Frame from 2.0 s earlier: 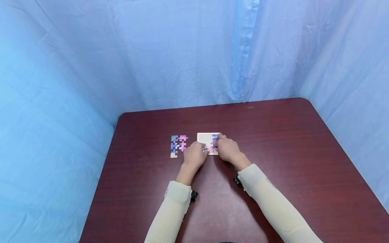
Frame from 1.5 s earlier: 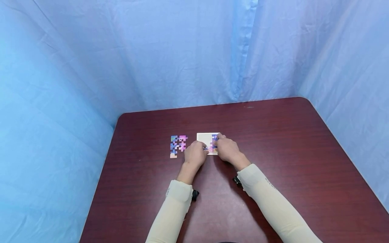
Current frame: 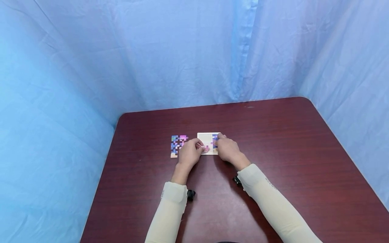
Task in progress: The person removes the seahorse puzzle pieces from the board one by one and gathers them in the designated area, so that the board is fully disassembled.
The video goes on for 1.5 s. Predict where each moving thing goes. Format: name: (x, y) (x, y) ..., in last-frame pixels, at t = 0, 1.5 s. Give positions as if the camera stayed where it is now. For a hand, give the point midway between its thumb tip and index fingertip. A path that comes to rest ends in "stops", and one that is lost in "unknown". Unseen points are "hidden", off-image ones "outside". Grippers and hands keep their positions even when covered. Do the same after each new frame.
pink puzzle piece: (205, 149) (185, 156)
left hand: (206, 147) (186, 153)

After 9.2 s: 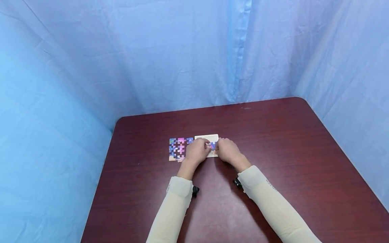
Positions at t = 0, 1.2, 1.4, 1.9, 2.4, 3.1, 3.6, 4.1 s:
purple and blue edge puzzle piece: (213, 145) (213, 144) (213, 142) (200, 143) (190, 145) (191, 148) stops
left hand: (213, 144) (213, 143) (213, 140) (201, 139) (191, 142) (191, 144) (205, 148) (216, 151)

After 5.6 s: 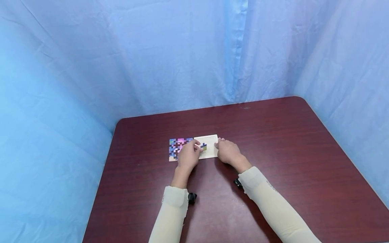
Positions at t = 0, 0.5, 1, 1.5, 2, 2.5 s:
yellow and blue corner puzzle piece: (204, 147) (190, 153) (192, 157) stops
left hand: (205, 147) (192, 152) (192, 156) stops

